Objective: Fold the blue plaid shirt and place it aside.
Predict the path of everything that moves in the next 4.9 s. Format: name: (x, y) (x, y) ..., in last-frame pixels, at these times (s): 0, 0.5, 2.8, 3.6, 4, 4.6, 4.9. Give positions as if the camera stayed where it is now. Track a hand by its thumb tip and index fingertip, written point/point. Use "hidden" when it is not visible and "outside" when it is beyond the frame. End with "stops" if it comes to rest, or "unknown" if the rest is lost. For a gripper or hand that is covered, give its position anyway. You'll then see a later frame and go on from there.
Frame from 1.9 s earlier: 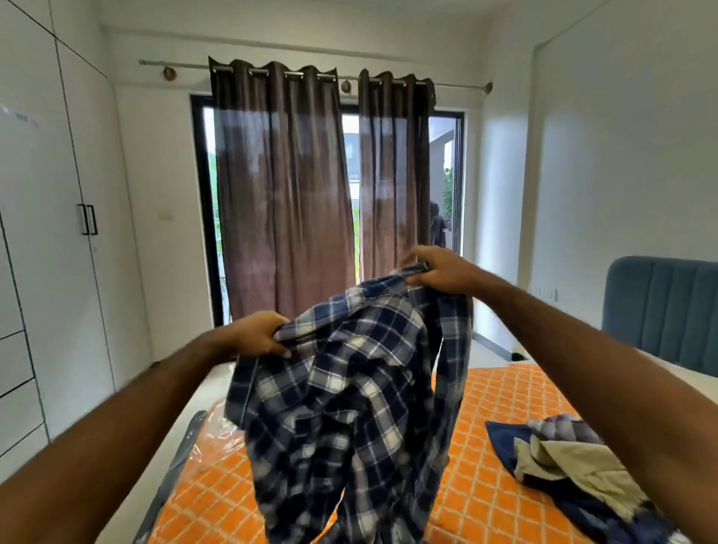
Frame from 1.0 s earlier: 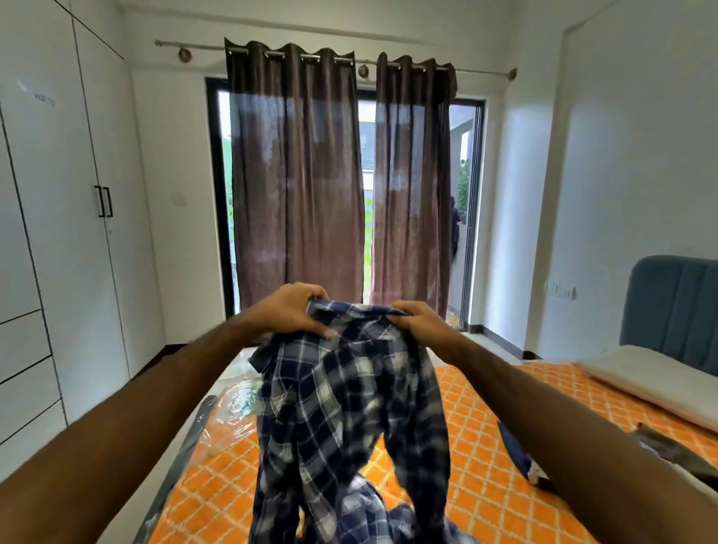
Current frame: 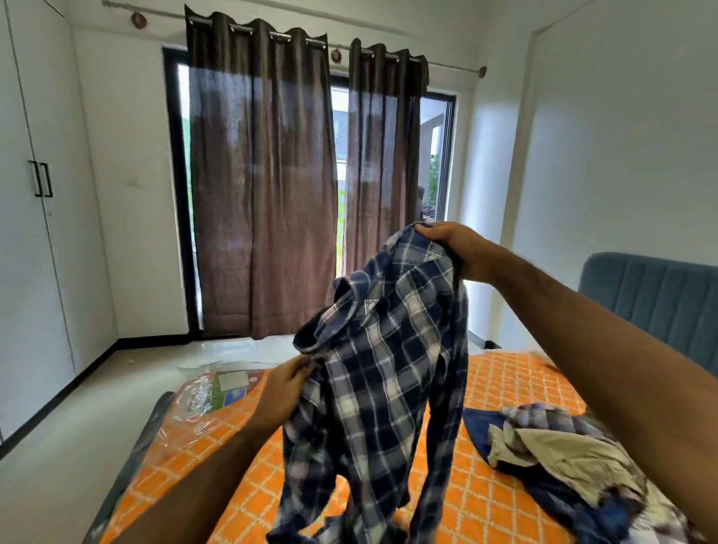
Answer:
blue plaid shirt: (376, 398) (353, 387) (324, 484) (321, 510) (321, 487) (330, 496) (333, 503)
left hand: (313, 365)/(323, 362) (286, 316)/(276, 301) unknown
right hand: (414, 232)/(407, 241) (434, 208)/(423, 214) (458, 246)/(454, 270) (370, 378)/(369, 382) (351, 433)/(353, 416) (376, 530)/(379, 496) outside/(452, 543)

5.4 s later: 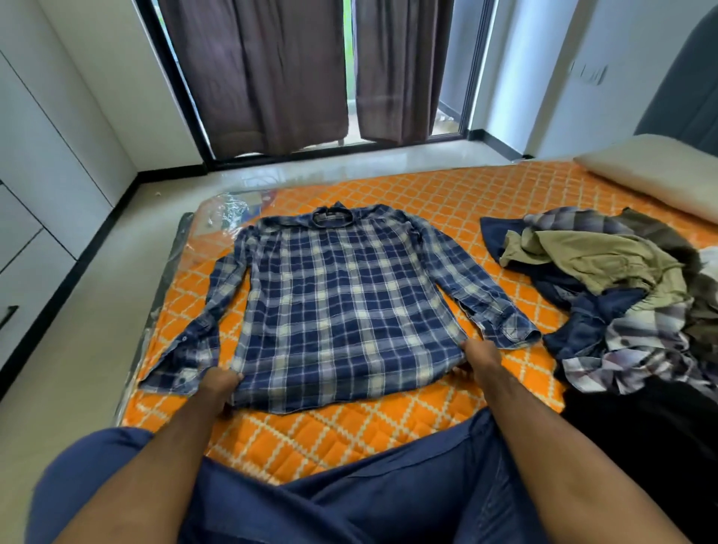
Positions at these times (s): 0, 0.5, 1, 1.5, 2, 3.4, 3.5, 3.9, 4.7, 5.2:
blue plaid shirt: (339, 297) (340, 296) (339, 296) (338, 292) (342, 299) (364, 294) (372, 294) (379, 303) stops
left hand: (237, 379)/(230, 381) (248, 379)/(241, 354) (276, 361)/(269, 363) (258, 294)/(252, 280) (253, 264)/(252, 256) (310, 228)/(294, 213) (325, 229)/(307, 214) (350, 253)/(330, 235) (357, 252)/(342, 234) (336, 322)/(328, 301)
right hand: (460, 351)/(459, 360) (447, 361)/(448, 340) (388, 372)/(379, 379) (252, 362)/(250, 343) (220, 378)/(223, 355) (295, 334)/(288, 308) (311, 334)/(307, 308) (342, 354)/(337, 325) (360, 360)/(352, 325) (367, 378)/(357, 330)

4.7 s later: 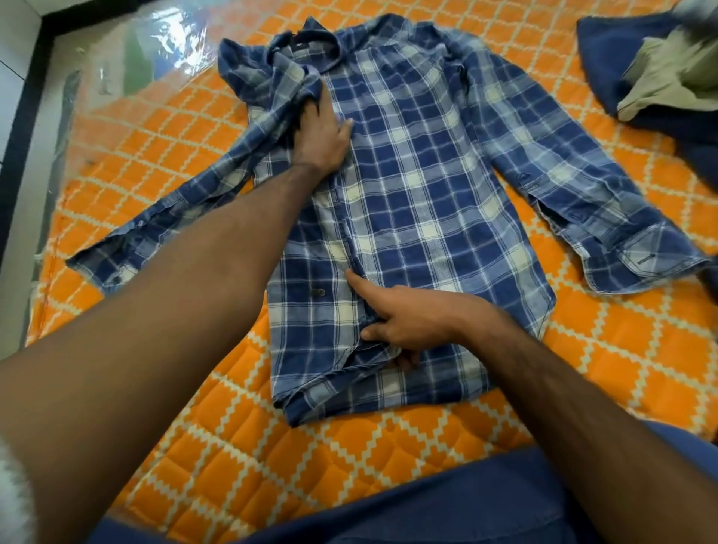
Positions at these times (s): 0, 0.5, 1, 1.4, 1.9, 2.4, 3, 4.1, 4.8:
blue plaid shirt: (393, 213) (389, 214) (380, 217) (376, 213) (365, 215) (357, 228) (378, 220) (359, 151) (356, 139)
left hand: (349, 119)/(320, 82) (318, 259)/(302, 220) (280, 270)/(269, 234) (297, 207)/(294, 177) (225, 194)/(191, 164) (240, 155)/(288, 205) (232, 119)/(225, 101) (217, 74)/(220, 45) (253, 28)/(256, 30)
right hand: (362, 330)/(345, 264) (375, 360)/(354, 275) (354, 291)/(368, 282) (319, 174)/(314, 144) (328, 170)/(317, 152) (296, 125)/(283, 170) (354, 138)/(344, 130) (333, 29)/outside (308, 68)/(315, 65)

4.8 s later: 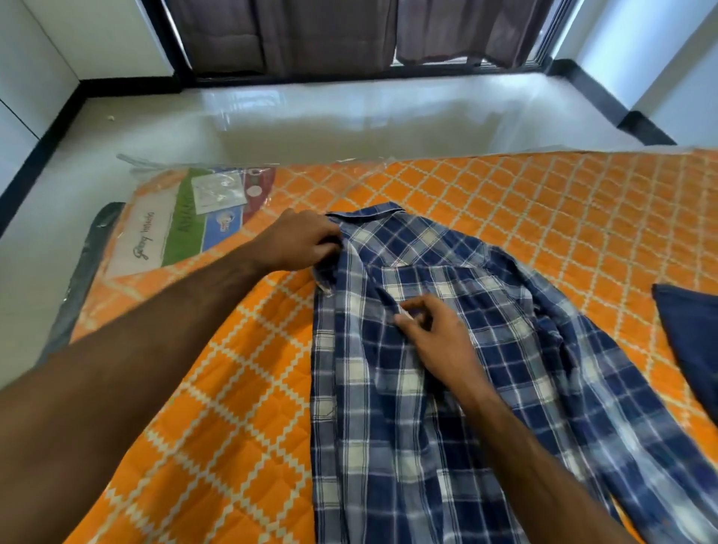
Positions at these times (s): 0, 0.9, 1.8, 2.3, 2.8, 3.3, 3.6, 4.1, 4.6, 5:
blue plaid shirt: (443, 409) (468, 402) (476, 459) outside outside outside outside outside outside outside
left hand: (336, 242)/(336, 241) (360, 262)/(334, 250) (353, 402)/(329, 349) outside outside outside outside outside outside outside
right hand: (397, 313)/(402, 306) (404, 353)/(413, 337) (402, 483)/(429, 456) outside outside outside outside outside outside outside

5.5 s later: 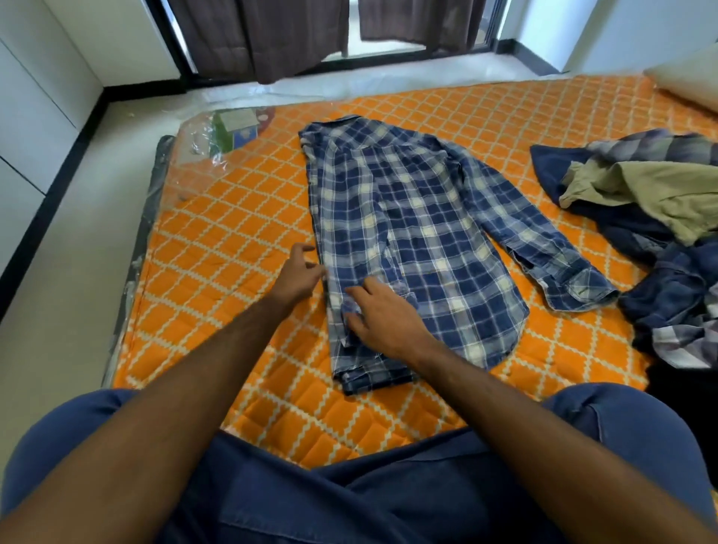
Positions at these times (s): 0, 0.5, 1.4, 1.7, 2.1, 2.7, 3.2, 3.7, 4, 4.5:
blue plaid shirt: (406, 236) (404, 238) (346, 252) (336, 258) (335, 272) (357, 285) (352, 277) (316, 270) (309, 268) (308, 267)
left hand: (328, 264)/(317, 249) (332, 212)/(327, 197) (272, 221)/(266, 202) (274, 227)/(266, 204) (305, 230)/(303, 209) (431, 217)/(420, 206) (402, 201)/(408, 200) (341, 199)/(350, 189) (312, 219)/(321, 195) (315, 221)/(326, 201)
right hand: (344, 312)/(347, 287) (324, 309)/(325, 256) (257, 328)/(258, 274) (238, 339)/(245, 286) (358, 283)/(361, 258) (433, 315)/(434, 289) (429, 303)/(424, 265) (351, 318)/(346, 262) (338, 355)/(326, 294) (351, 349)/(326, 318)

